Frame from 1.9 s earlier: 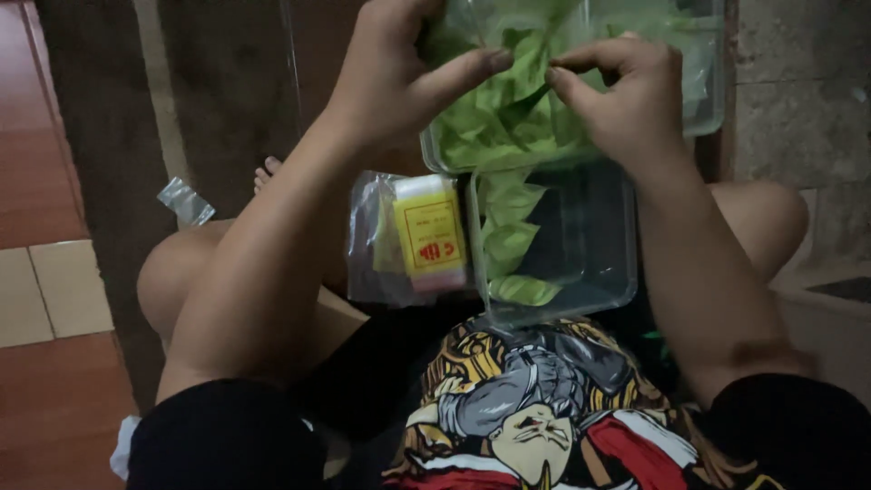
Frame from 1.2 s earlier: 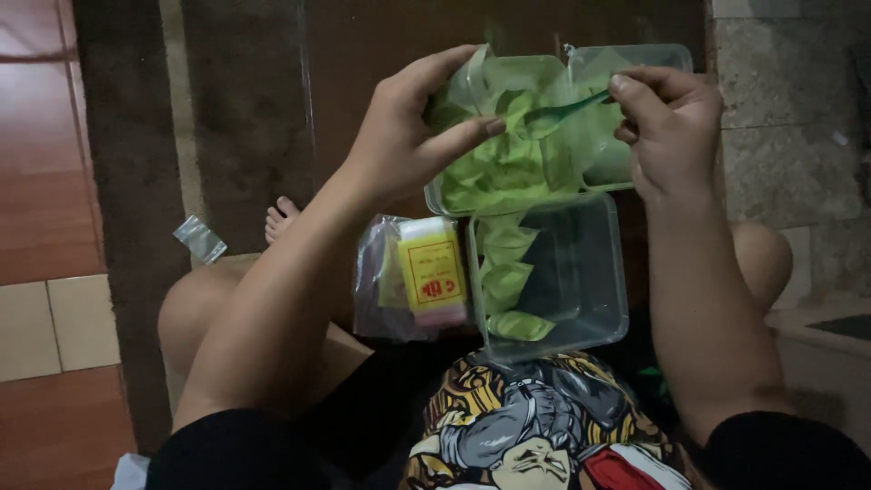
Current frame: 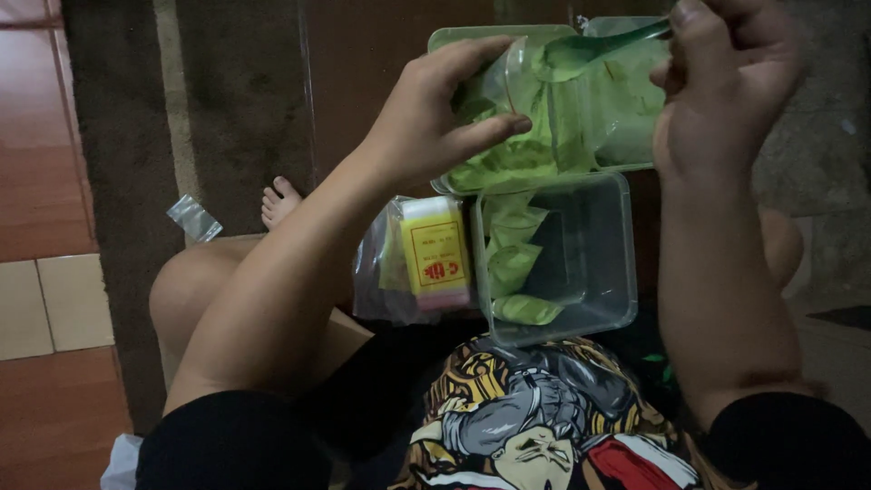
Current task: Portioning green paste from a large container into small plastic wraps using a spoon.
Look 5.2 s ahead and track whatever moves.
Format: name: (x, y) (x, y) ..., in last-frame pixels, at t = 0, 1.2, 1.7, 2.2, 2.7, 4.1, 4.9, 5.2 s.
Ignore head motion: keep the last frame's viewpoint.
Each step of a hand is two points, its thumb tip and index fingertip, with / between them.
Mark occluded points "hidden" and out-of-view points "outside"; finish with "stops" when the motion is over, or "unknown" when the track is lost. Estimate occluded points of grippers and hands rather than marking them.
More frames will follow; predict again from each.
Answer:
green plastic spoon: (610, 44) (567, 127) (567, 127) (567, 127) (567, 128) (543, 118) stops
small clear zip bag: (501, 82) (486, 84) (472, 71) (472, 67) stops
left hand: (528, 123)/(518, 42) (515, 109)/(485, 86) (504, 103)/(494, 32) unknown
right hand: (697, 26)/outside (585, 323)/(556, 301) unknown

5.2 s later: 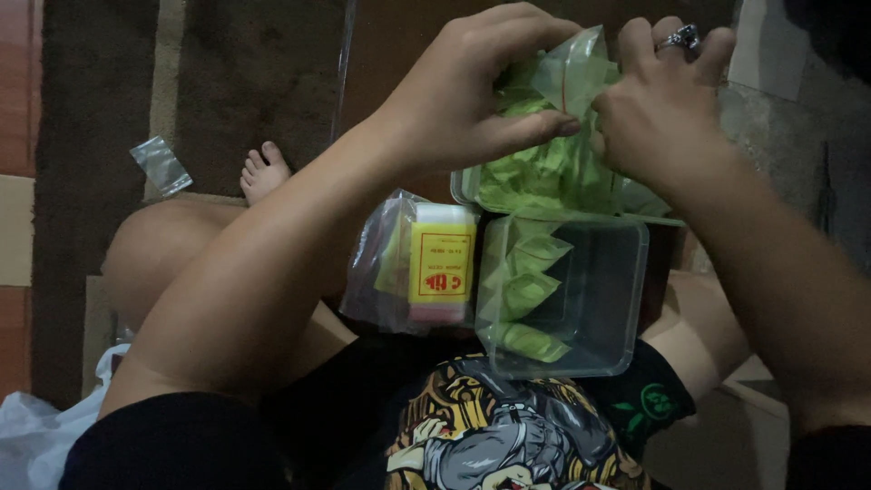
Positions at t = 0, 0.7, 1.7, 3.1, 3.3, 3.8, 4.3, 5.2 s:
green plastic spoon: (577, 155) (577, 149) (585, 137) (627, 125) (675, 108) (628, 110) (598, 184) (628, 183)
left hand: (579, 119)/(586, 45) (577, 117)/(589, 46) (575, 110)/(588, 42) (581, 124)/(587, 39) (582, 131)/(584, 49) (581, 139)/(590, 58) (577, 106)/(577, 27) (570, 121)/(571, 43)
right hand: (598, 138)/(608, 113) (585, 122)/(606, 72) (594, 150)/(586, 131) (651, 127)/(658, 121) (706, 110)/(707, 110) (658, 115)/(675, 120) (623, 176)/(629, 176) (684, 163)/(703, 154)

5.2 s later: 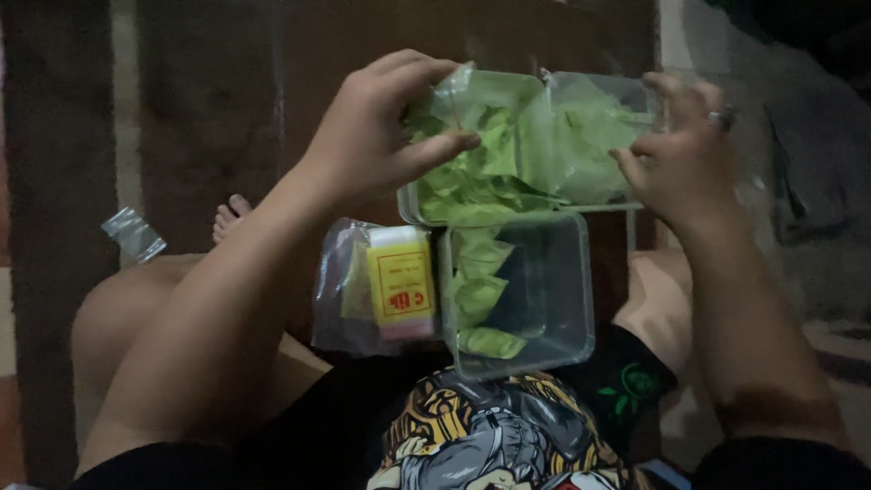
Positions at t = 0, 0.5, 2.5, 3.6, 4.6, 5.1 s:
green plastic spoon: (535, 192) (535, 192) (535, 192) (515, 183) (531, 163) (562, 122)
left hand: (475, 138)/(461, 71) (474, 143)/(461, 78) (478, 157)/(465, 91) (472, 150)/(461, 83) (477, 142)/(465, 76) (481, 147)/(472, 77)
right hand: (613, 152)/(628, 141) (633, 144)/(627, 137) unknown

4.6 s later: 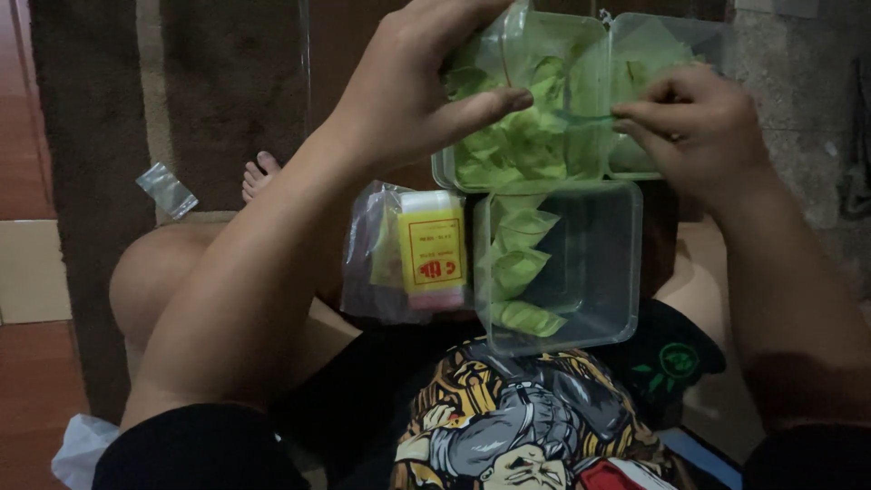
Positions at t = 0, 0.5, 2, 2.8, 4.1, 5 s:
green plastic spoon: (588, 120) (636, 69) (548, 132) (641, 81) (553, 128) (643, 87)
small clear zip bag: (498, 52) (500, 58) (510, 66) (510, 83) (508, 61) (507, 67)
left hand: (527, 94)/(520, 11) (532, 100)/(528, 12) (533, 114)/(526, 23) (521, 127)/(526, 45) (526, 109)/(520, 9) (525, 106)/(524, 16)
right hand: (616, 125)/(620, 109) (684, 75)/(706, 47) (590, 134)/(587, 125) (683, 106)/(693, 72) (594, 133)/(590, 118) (702, 82)/(700, 73)

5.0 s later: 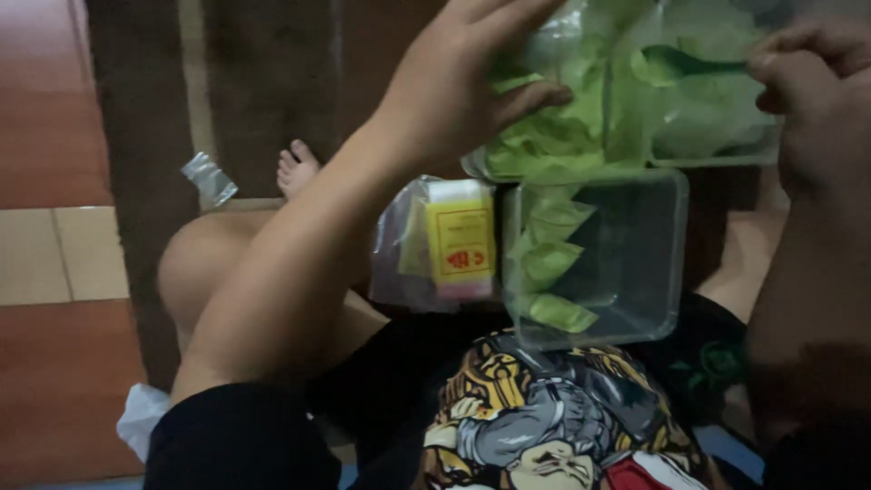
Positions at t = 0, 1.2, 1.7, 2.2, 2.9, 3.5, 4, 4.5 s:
green plastic spoon: (697, 65) (588, 114) (672, 67) (625, 63) (599, 113) (635, 57) (609, 83) (589, 102)
small clear zip bag: (544, 48) (533, 26) (544, 49) (549, 62) (538, 57) (545, 69) (525, 56) (502, 41)
left hand: (562, 89)/outside (552, 68)/outside (549, 87)/(559, 8) (554, 99)/(559, 21) (551, 91)/(528, 39) (548, 104)/(552, 32) unknown
right hand: (767, 56)/(765, 46) (615, 109)/(624, 92) (732, 45)/(725, 47) (661, 53)/(686, 56) (625, 97)/(640, 91) (706, 40)/outside (751, 33)/(745, 55) (612, 88)/(630, 87)

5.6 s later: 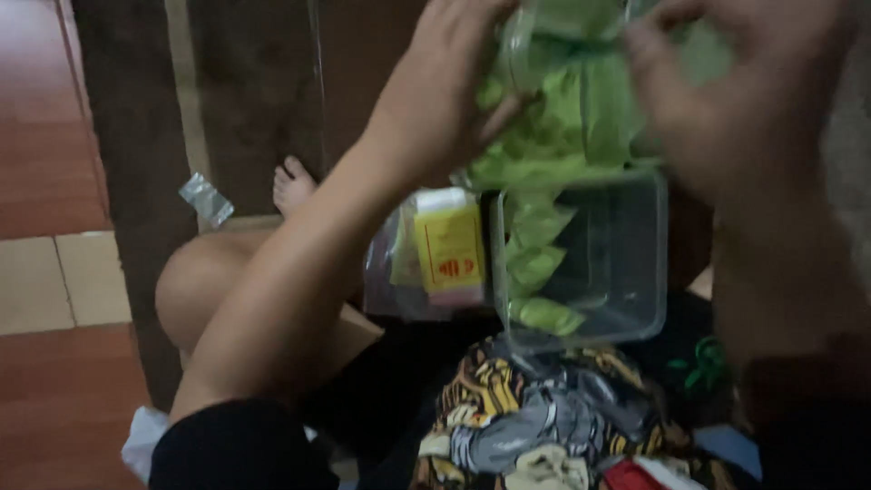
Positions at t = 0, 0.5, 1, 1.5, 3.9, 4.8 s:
green plastic spoon: (592, 48) (629, 25) (547, 135) (634, 73) (548, 119) (572, 62)
small clear zip bag: (523, 49) (513, 48) (501, 39) (505, 53) (498, 55) (512, 64)
left hand: (530, 90)/outside (543, 90)/(517, 7) (525, 80)/outside (532, 92)/(525, 17) (527, 84)/(499, 25) (518, 100)/(519, 32)
right hand: (620, 12)/(653, 37) (688, 14)/(712, 27) (559, 130)/(575, 114) (680, 52)/(698, 60) (555, 119)/(565, 102) (606, 42)/(641, 54)

